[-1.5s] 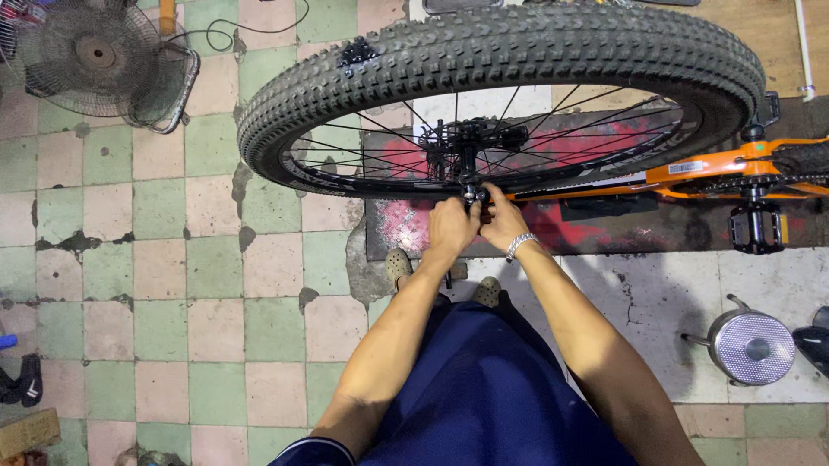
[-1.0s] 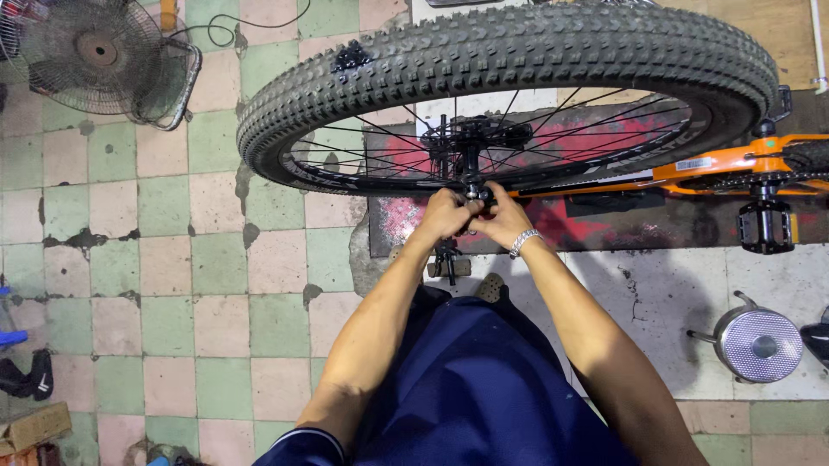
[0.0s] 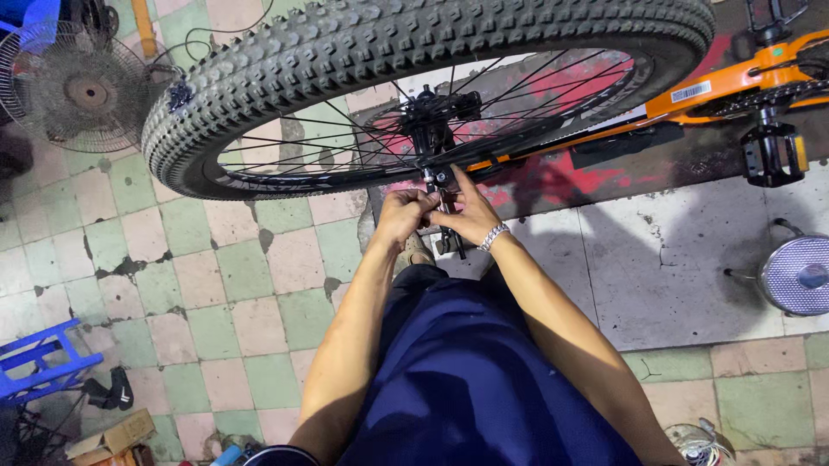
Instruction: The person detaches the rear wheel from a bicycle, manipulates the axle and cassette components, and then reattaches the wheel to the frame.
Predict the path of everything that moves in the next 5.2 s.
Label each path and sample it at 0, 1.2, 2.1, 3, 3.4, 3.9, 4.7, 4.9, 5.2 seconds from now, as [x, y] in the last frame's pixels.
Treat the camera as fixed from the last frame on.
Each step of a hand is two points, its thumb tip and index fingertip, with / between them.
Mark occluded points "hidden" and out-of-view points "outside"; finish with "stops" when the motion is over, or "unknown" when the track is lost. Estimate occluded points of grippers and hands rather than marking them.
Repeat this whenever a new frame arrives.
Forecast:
left hand: [438, 193]/[434, 206] [443, 206]/[432, 210] [443, 200]/[427, 186] [431, 191]/[435, 161] [425, 185]/[428, 156] [453, 288]/[454, 272] [820, 273]/[809, 258] outside outside
right hand: [427, 218]/[452, 158] [439, 213]/[446, 163] [442, 197]/[449, 164] [437, 186]/[447, 159] [435, 183]/[442, 151] [701, 358]/[775, 349] outside outside outside

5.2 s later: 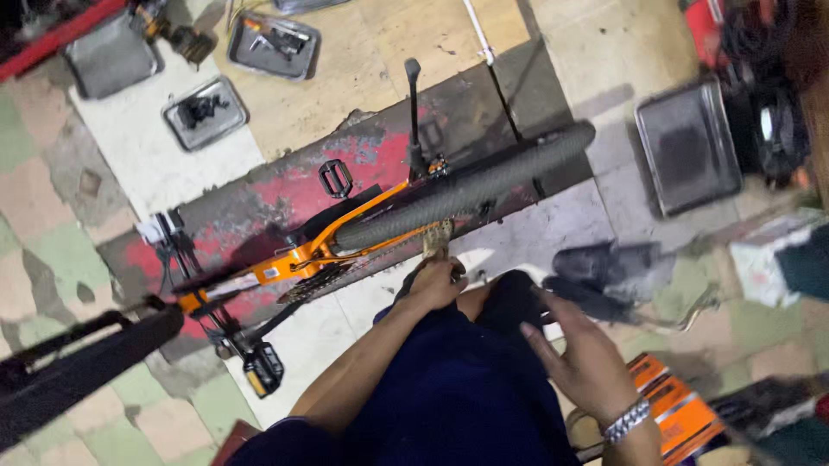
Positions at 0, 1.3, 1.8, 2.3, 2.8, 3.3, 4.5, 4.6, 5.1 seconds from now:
left hand: [465, 282]/[460, 273] [463, 215]/[461, 216] [451, 220]/[450, 219] [450, 217]/[447, 215] [452, 217]/[449, 216] [448, 217]/[446, 216] [452, 223]/[458, 222] [454, 222]/[461, 221] [446, 224]/[449, 221]
right hand: [524, 334]/[537, 293] [393, 167]/[398, 162] [394, 180]/[403, 183] [399, 177]/[407, 178] [395, 139]/[408, 141] [436, 140]/[430, 140] [412, 144]/[405, 144] [420, 143]/[415, 143] [410, 152]/[412, 146]

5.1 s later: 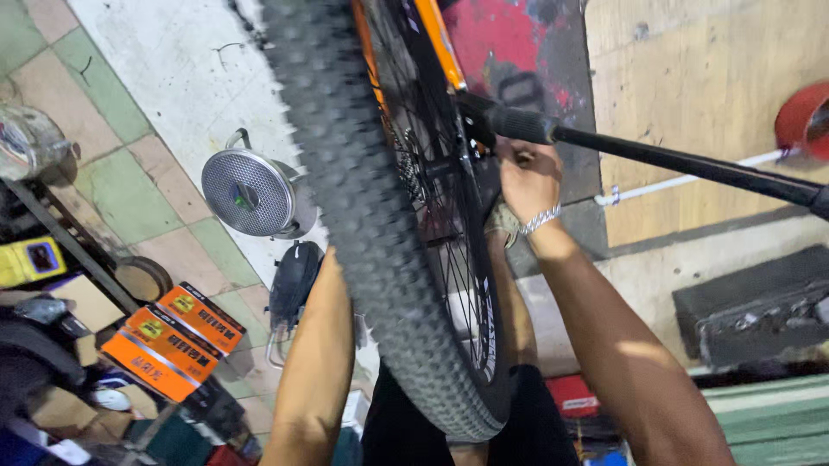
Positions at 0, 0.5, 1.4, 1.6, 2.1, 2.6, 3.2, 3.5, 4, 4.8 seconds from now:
black quick-release skewer with lever: hidden hidden [499, 129] [503, 128] [504, 108] [509, 112] [515, 116] [519, 119] [504, 126] [509, 121]
left hand: [378, 178]/[384, 181] [388, 170]/[400, 161] [391, 155]/[390, 162] [388, 155]/[389, 161] [390, 148]/[387, 156] [393, 143]/[382, 147] [392, 143]/[382, 149] [391, 145]/[382, 152] stops
right hand: [499, 137]/[509, 140] [564, 73]/[542, 84] [550, 51]/[506, 80] [533, 88]/[511, 122] [538, 59]/[510, 93] [561, 51]/[524, 67] [556, 83]/[521, 111] [571, 59]/[531, 85] [574, 87]/[529, 104] [550, 58]/[527, 81]

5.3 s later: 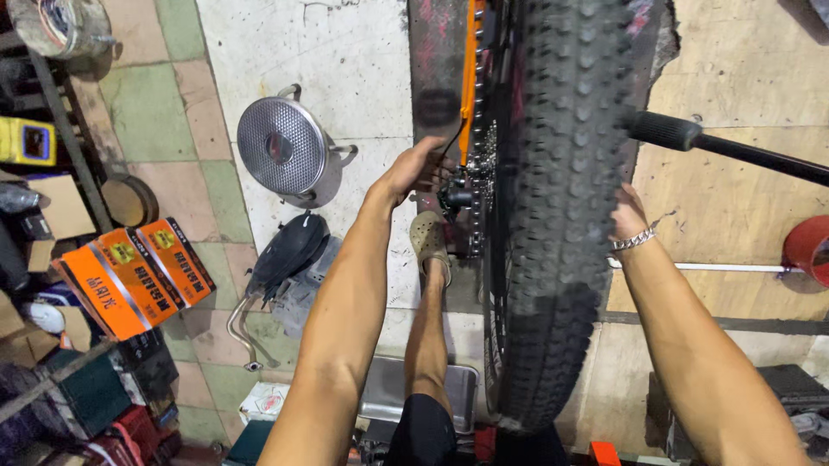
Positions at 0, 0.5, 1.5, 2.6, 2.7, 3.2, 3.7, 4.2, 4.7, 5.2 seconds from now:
small black skewer end nut: hidden hidden [466, 168] [461, 170] [459, 169] [460, 166] [459, 167] [459, 166] [453, 170] [412, 211]
left hand: [440, 137]/[452, 167] [461, 145]/[460, 158] [477, 168]/[478, 179] [474, 180]/[471, 172] [473, 181]/[466, 180] [473, 168]/[474, 167] [468, 174]/[467, 166] [461, 149]/[467, 166] [466, 163]/[458, 173] [412, 199]/[414, 207]
right hand: [598, 157]/[577, 161] [586, 162]/[578, 156] [599, 187]/[597, 173] [595, 185]/[593, 173] [594, 186]/[593, 174] [594, 184]/[593, 174] [589, 179]/[588, 164] [592, 175]/[587, 164] [605, 188]/[602, 176] [629, 187]/[634, 175]

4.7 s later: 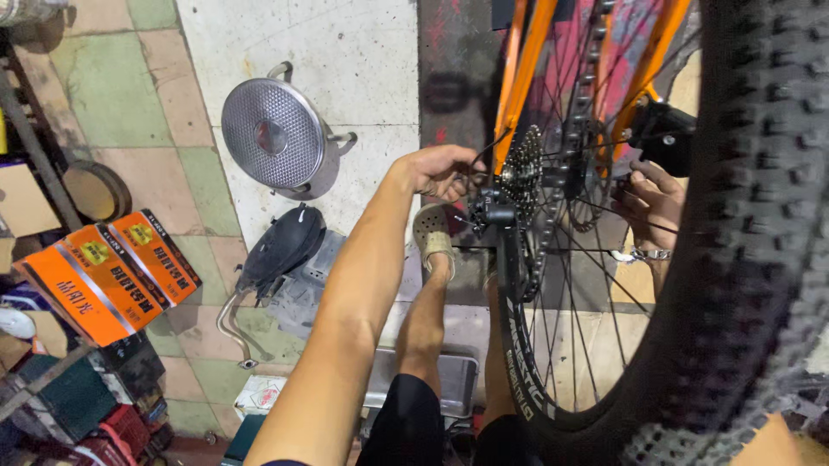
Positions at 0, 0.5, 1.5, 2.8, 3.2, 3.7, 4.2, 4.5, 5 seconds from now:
small black skewer end nut: [474, 171] [426, 211] outside outside outside outside outside outside outside
left hand: [489, 164]/[480, 174] [426, 199]/[428, 207] outside outside outside outside outside outside outside
right hand: [632, 191]/[629, 178] [652, 187]/[657, 174] outside outside outside outside outside outside outside

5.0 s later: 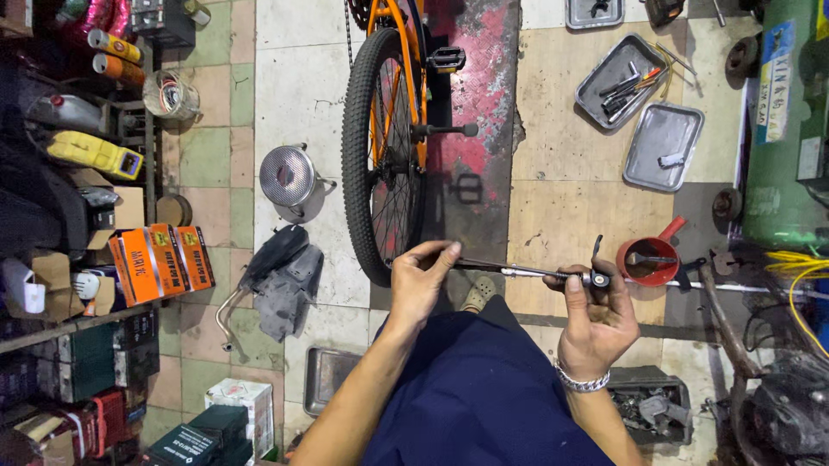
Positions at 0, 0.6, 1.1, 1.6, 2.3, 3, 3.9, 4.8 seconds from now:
black quick-release skewer with lever: [534, 271] [634, 98] outside outside outside hidden hidden hidden
small black skewer end nut: [456, 261] [535, 87] outside outside outside hidden hidden hidden
left hand: [457, 248]/[456, 246] [544, 61]/[538, 89] outside outside outside [549, 35]/[547, 39] [346, 239]/[346, 235] [398, 206]/[402, 176]
right hand: [575, 278]/[594, 258] [698, 99]/[722, 82] outside outside outside [589, 35]/[581, 42] [404, 169]/[398, 163] [384, 214]/[400, 204]

